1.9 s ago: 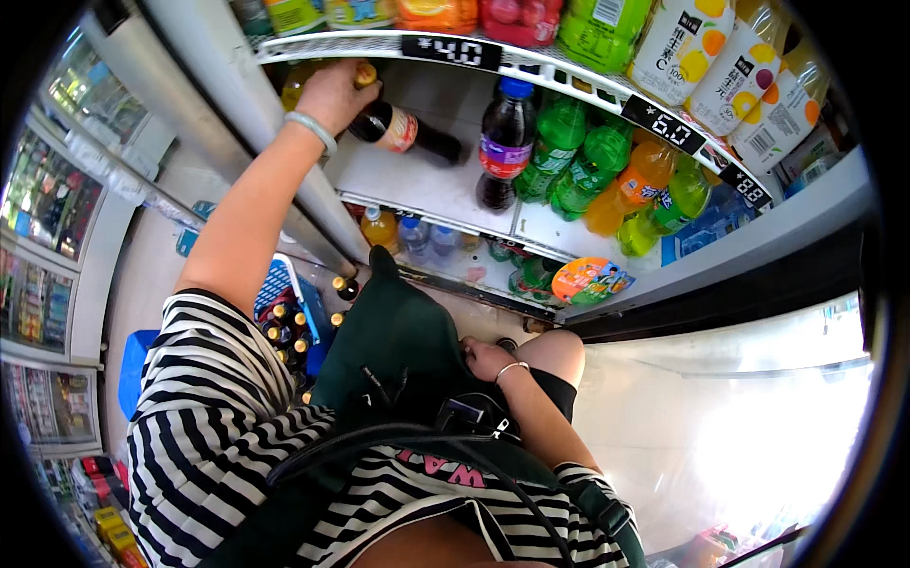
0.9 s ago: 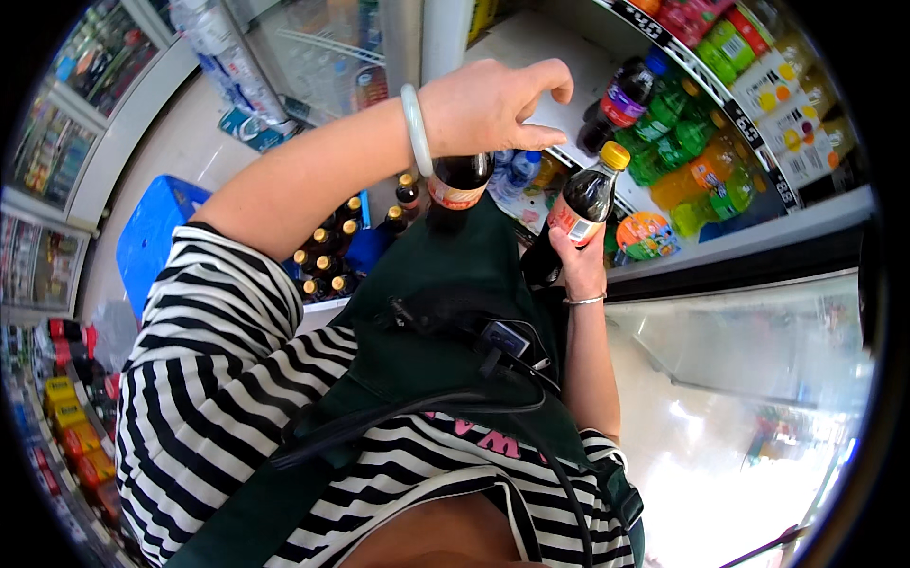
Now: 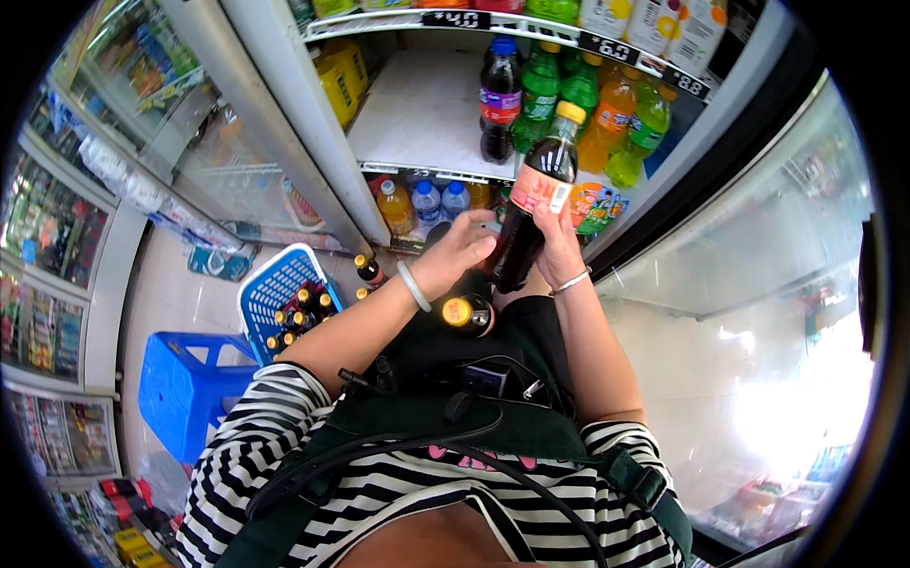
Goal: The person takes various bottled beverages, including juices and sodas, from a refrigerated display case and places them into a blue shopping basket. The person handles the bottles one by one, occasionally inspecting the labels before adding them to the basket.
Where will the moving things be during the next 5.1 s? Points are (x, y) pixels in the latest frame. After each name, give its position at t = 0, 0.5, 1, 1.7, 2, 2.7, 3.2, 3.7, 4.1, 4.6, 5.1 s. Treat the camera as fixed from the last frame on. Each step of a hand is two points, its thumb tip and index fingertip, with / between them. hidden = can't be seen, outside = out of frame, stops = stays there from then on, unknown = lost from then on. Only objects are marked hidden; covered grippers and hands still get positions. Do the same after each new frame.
cola bottle with yellow cap: (537, 196) (503, 214) (512, 217) (505, 225) (507, 227) (519, 236) (546, 250) (546, 255) (536, 250) (530, 238) (481, 207)
cola bottle with yellow cap: (468, 315) (468, 315) (468, 315) (468, 315) (468, 315) (450, 322) (358, 233) hidden hidden hidden hidden
left hand: (492, 240)/(494, 219) (489, 265)/(484, 240) (502, 281)/(485, 235) (496, 280)/(498, 255) (503, 287)/(493, 255) (460, 342)/(471, 311) (356, 220)/(336, 218) (396, 284)/(393, 281) (399, 292)/(398, 286) (397, 237)/(398, 225) (466, 241)/(490, 245)
right hand: (536, 207)/(539, 183) (522, 217)/(508, 200) (528, 216)/(508, 205) (536, 209)/(505, 203) (535, 212)/(510, 207) (532, 220)/(524, 212) (555, 234)/(561, 214) (554, 246)/(563, 224) (542, 246)/(553, 219) (545, 230)/(546, 203) (504, 190)/(487, 174)

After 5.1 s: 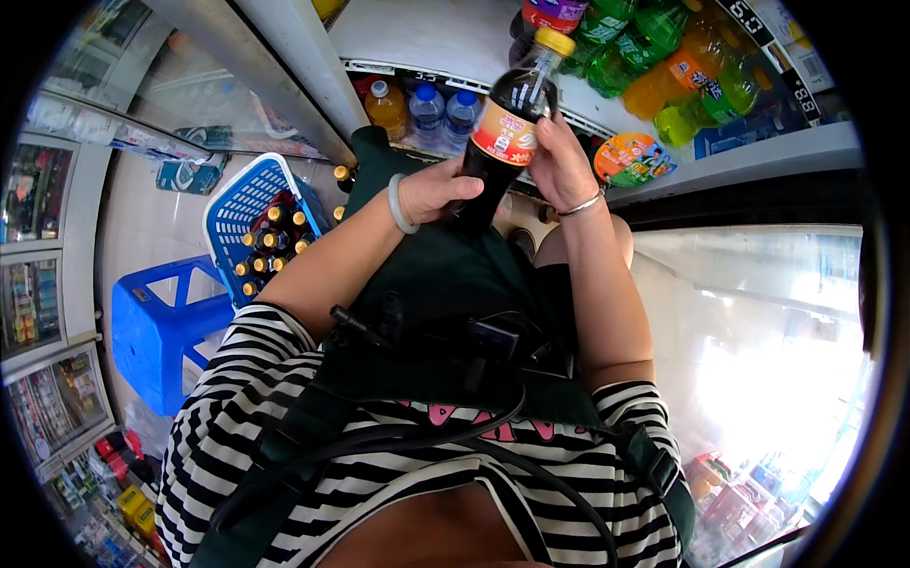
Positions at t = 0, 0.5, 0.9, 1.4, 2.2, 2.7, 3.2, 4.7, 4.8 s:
cola bottle with yellow cap: (505, 136) (498, 113) (520, 136) (523, 143) (512, 125) outside hidden hidden hidden
left hand: (480, 181)/(506, 182) (497, 174)/(489, 132) (514, 195)/(496, 147) (514, 199)/(481, 140) (507, 189)/(475, 128) (464, 160)/(442, 113) (470, 181)/(475, 146) (472, 204)/(480, 180) (472, 203)/(480, 180)
right hand: (542, 122)/(516, 93) (544, 125)/(533, 105) (537, 129)/(527, 110) (548, 124)/(527, 109) (493, 165)/(498, 128) (438, 43)/outside outside outside outside

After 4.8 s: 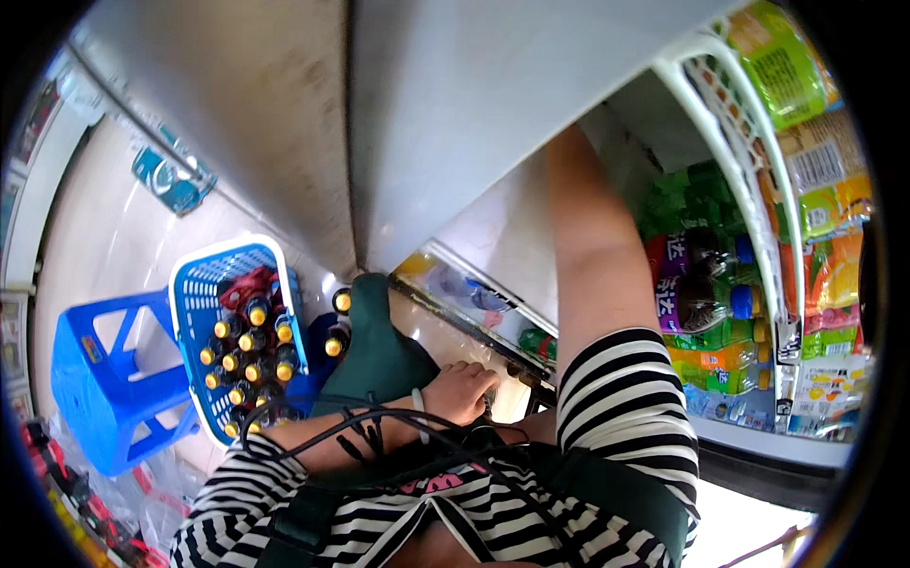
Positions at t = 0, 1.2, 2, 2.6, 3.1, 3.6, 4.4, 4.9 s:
cola bottle with yellow cap: (337, 341) (337, 341) (321, 354) (303, 369) outside (568, 357) (550, 81) (544, 61)
left hand: (479, 400)/(494, 382) (373, 446)/(378, 421) (343, 349)/(348, 328) (301, 338)/(297, 326) (499, 517)/(496, 498) (438, 393)/(438, 362) (418, 405)/(426, 392) (417, 399)/(427, 389)
right hand: (512, 70)/(532, 52) (523, 426)/(523, 398) (490, 434)/(492, 419) (486, 432)/(484, 415) (451, 452)/(503, 396) (509, 343)/(530, 286) (495, 89)/(546, 67) (498, 82)/(544, 61)

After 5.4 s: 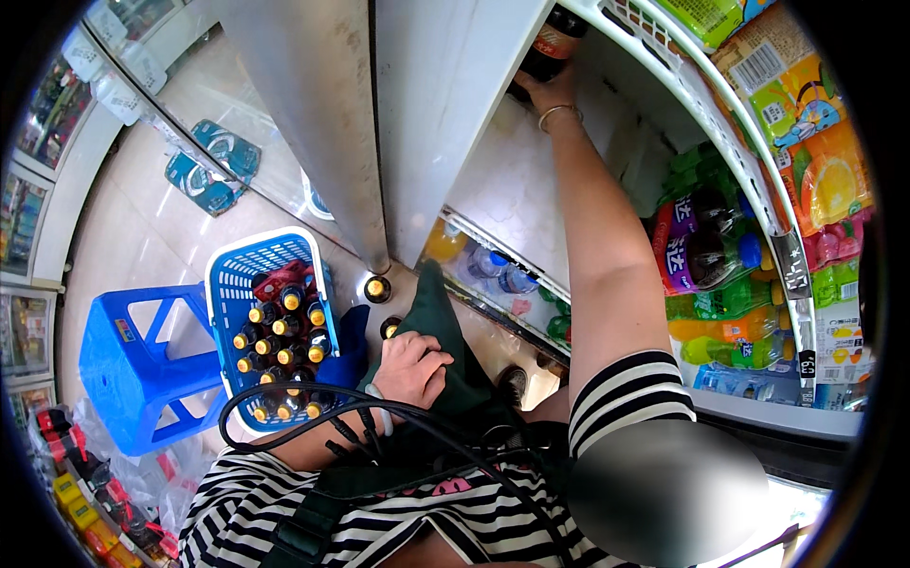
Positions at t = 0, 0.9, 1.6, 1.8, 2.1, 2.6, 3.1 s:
left hand: (441, 372)/(448, 361) (438, 372)/(448, 364) (433, 367)/(439, 359) (396, 385)/(396, 376) (397, 388)/(393, 378) (385, 339)/(383, 321) (381, 296)/(387, 283)
right hand: (510, 72)/(550, 50) (471, 128)/(477, 112) (516, 250)/(511, 230) (538, 351)/(532, 340) (515, 401)/(512, 381) (512, 398)/(507, 378) (523, 406)/(515, 388)

